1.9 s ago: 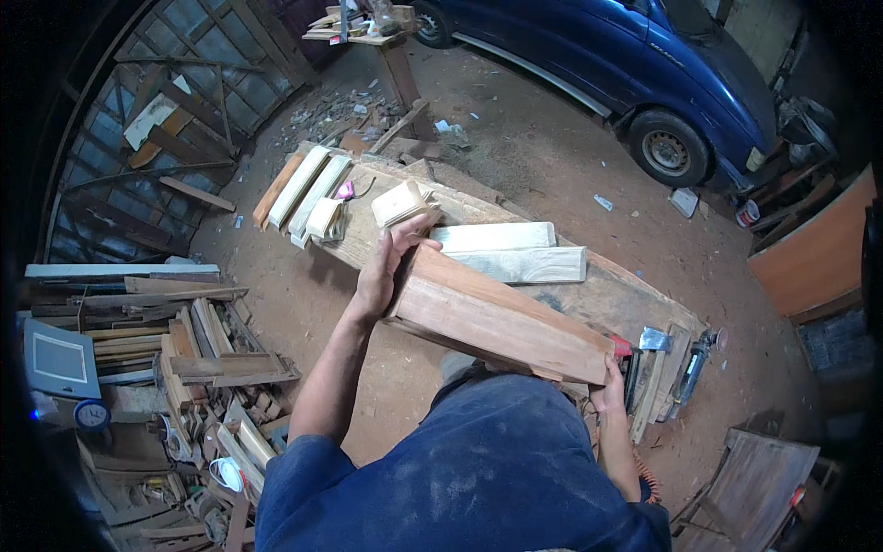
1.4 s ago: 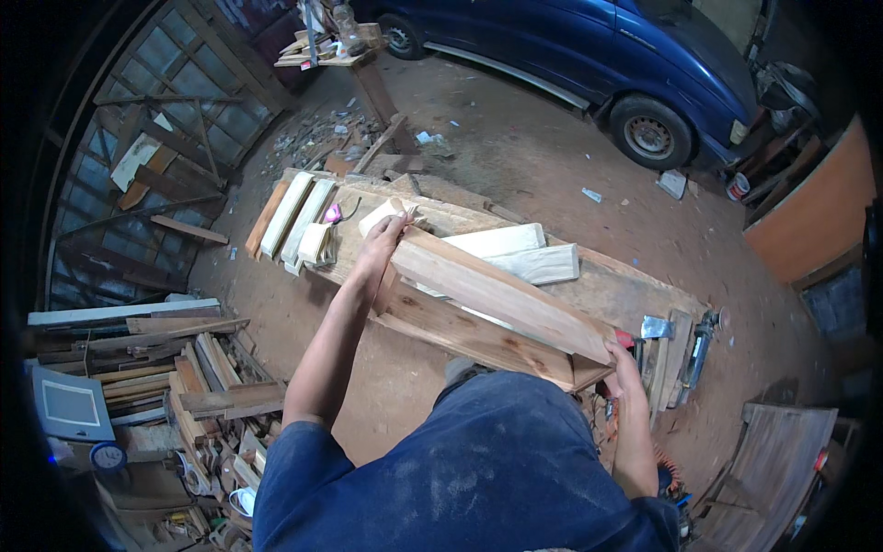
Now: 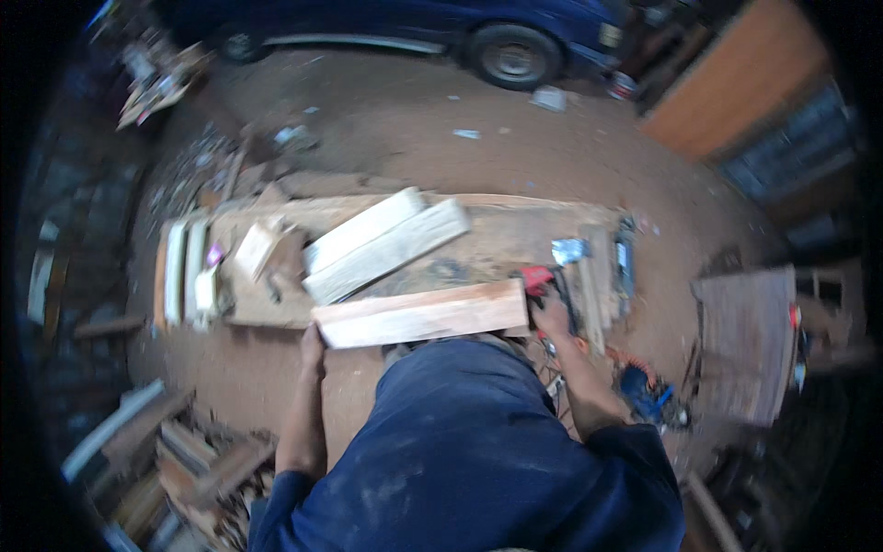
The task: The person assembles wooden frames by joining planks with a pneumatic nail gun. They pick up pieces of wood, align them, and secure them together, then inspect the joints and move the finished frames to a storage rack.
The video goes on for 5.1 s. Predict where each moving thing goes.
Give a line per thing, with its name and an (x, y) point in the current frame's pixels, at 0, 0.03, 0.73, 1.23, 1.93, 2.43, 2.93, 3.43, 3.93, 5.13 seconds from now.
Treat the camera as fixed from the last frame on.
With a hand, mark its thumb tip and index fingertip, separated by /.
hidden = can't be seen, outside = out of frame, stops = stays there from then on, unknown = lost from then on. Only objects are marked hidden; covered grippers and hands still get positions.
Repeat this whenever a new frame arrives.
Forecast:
small rectangular wooden frame: (421, 315) (421, 316) (424, 308) (408, 309) (397, 308) (398, 309) (401, 309) (398, 313) (400, 310) (441, 311)
red pneumatic nail gun: (544, 293) (544, 291) (547, 260) (406, 302) (398, 307) (396, 301) (397, 295) (386, 295) (390, 290) (585, 312)
left hand: (316, 320)/(329, 318) (316, 320)/(330, 318) (362, 327)/(352, 316) (384, 325)/(368, 312) (382, 327)/(369, 311) (382, 324)/(370, 311) (383, 325)/(371, 309) (381, 327)/(369, 312) (381, 330)/(369, 312) (477, 297)/(468, 285)
right hand: (529, 301)/(543, 285) (529, 306)/(546, 285) (534, 270)/(536, 269) (399, 318)/(408, 313) (390, 327)/(398, 320) (389, 322)/(395, 314) (386, 315)/(393, 307) (377, 312)/(385, 312) (379, 306)/(389, 304) (578, 319)/(580, 325)

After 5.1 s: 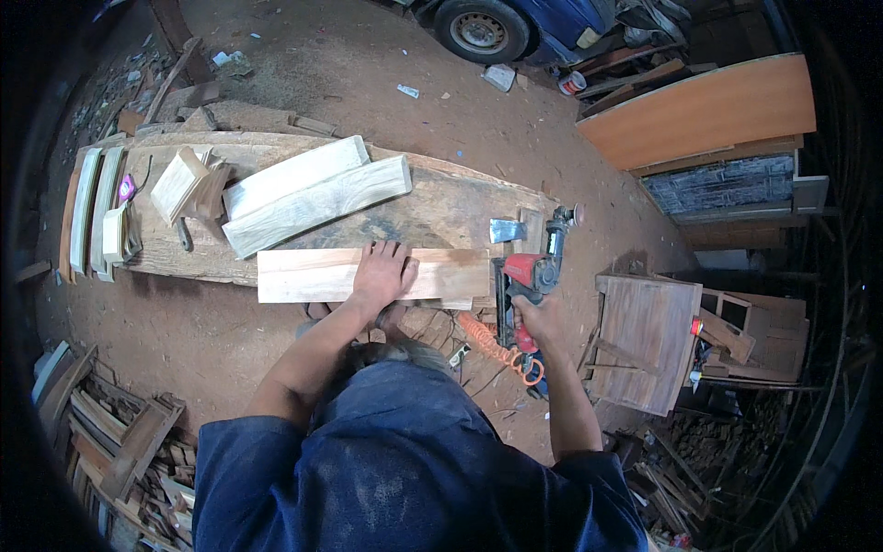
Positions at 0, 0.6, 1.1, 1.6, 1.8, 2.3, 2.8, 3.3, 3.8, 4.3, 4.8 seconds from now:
small rectangular wooden frame: (373, 275) (373, 275) (373, 275) (372, 276) (374, 276) (375, 275) (375, 277) (366, 271) (372, 268) (423, 229) (445, 244)
red pneumatic nail gun: (521, 291) (516, 289) (515, 299) (514, 307) (515, 308) (514, 316) (520, 332) (517, 348) (508, 345) (499, 269) (492, 266)
left hand: (414, 264)/(404, 249) (413, 264)/(405, 248) (414, 263)/(404, 251) (413, 264)/(402, 251) (413, 264)/(403, 249) (413, 263)/(404, 247) (393, 283)/(360, 263) (370, 306)/(360, 282) (351, 262)/(364, 238) (338, 261)/(369, 222) (372, 266)/(356, 227)
right hand: (517, 298)/(518, 305) (508, 298)/(509, 299) (509, 305)/(509, 312) (509, 315)/(509, 315) (508, 315)/(510, 315) (509, 324)/(508, 325) (511, 340)/(511, 335) (511, 353)/(509, 359) (500, 348)/(499, 348) (472, 260)/(486, 250) (516, 212)/(472, 201)

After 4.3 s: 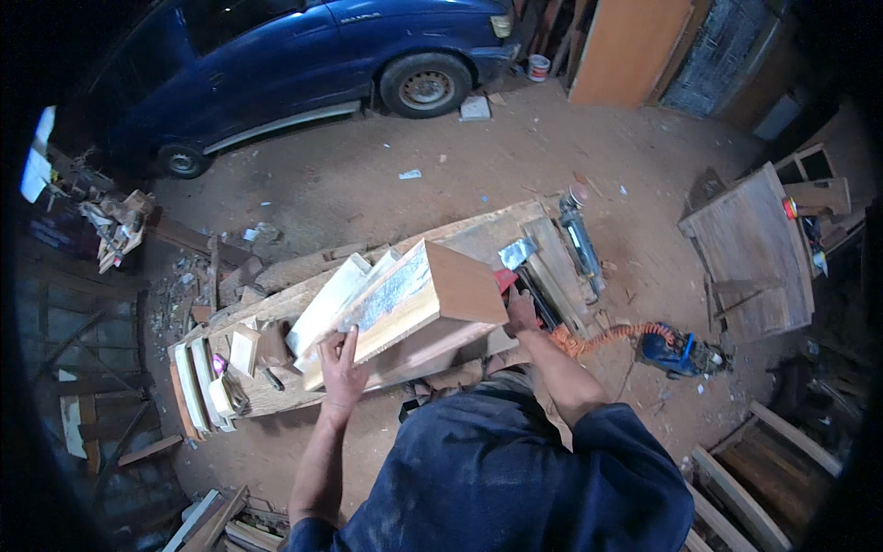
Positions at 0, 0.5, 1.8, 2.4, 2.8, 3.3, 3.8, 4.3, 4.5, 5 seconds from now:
small rectangular wooden frame: (407, 310) (412, 318) (385, 346) (378, 352) (373, 338) (383, 343) (398, 350) (401, 319) (391, 356) (393, 365)
wide metal scraper with wooden handle: (520, 258) (520, 258) (530, 243) (456, 243) (341, 391) (345, 385) (361, 377) (394, 323) (507, 260) (530, 260)
left hand: (357, 364)/(353, 329) (360, 361)/(344, 338) (293, 330)/(272, 314) (338, 370)/(299, 355) (341, 364)/(310, 345) (321, 351)/(320, 343) (348, 349)/(369, 345) (342, 321)/(366, 329) (395, 315)/(383, 333) (428, 332)/(412, 340)
right hand: (496, 302)/(508, 285) (454, 257)/(417, 271) (536, 267)/(546, 265) (457, 314)/(480, 306) (397, 416)/(421, 385) (388, 418)/(419, 392) (394, 412)/(424, 385) (434, 354)/(464, 336) (528, 299)/(537, 287) (533, 286)/(545, 265)

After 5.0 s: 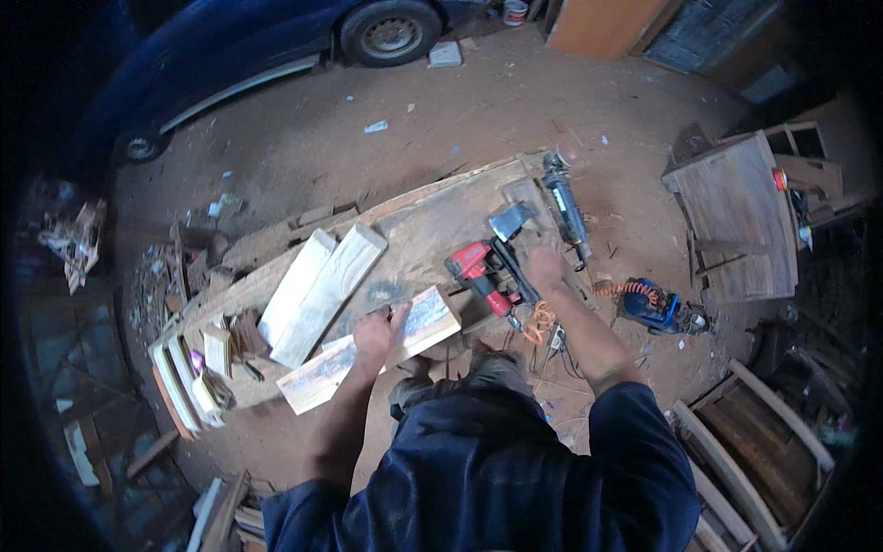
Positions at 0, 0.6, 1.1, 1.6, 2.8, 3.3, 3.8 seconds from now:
red pneumatic nail gun: (486, 276) (495, 270) (480, 300) (486, 306) (504, 327) (512, 334) (509, 339)
left hand: (405, 310)/(388, 317) (410, 308)/(397, 319) stops
right hand: (518, 253)/(531, 231) (483, 284)/(496, 268) (480, 317)/(485, 313) (482, 322)/(486, 316) (497, 340)/(499, 337) (505, 352)/(507, 345) (503, 357)/(506, 348)

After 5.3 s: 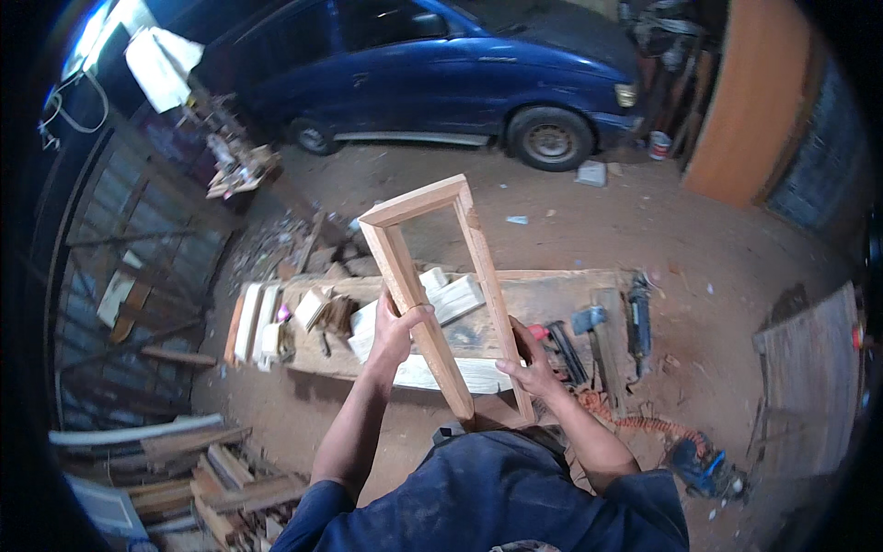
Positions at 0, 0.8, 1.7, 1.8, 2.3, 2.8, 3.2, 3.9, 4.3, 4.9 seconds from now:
small rectangular wooden frame: (448, 297) (590, 545) hidden hidden hidden hidden hidden hidden hidden hidden
left hand: (430, 311)/(415, 281) (558, 537)/(638, 473) unknown
right hand: (499, 368)/(514, 319) outside unknown

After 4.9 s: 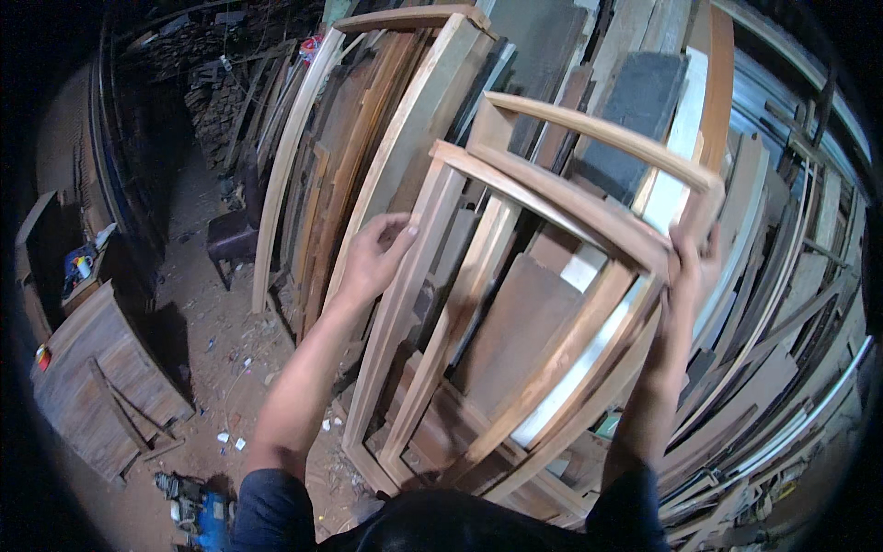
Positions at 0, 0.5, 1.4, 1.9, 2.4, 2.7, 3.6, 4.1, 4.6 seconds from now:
small rectangular wooden frame: (596, 177) (500, 240) (489, 289) (486, 288) (484, 292) (481, 288) (548, 153) (568, 165) (580, 171)
left hand: (415, 234)/(404, 220) (380, 140)/(404, 156) (399, 196)/(420, 205) (393, 200)/(413, 207) (395, 200)/(412, 210) (396, 197)/(416, 208) (438, 76)/(461, 87) (464, 95)/(479, 112) (371, 123)/(437, 133)
right hand: (680, 229)/(710, 218) (630, 390)/(660, 366) (569, 369)/(594, 352) (555, 364)/(591, 345) (573, 381)/(596, 372) (570, 377)/(592, 368) (678, 209)/(685, 205) (658, 201)/(673, 205) (667, 214)/(690, 218)

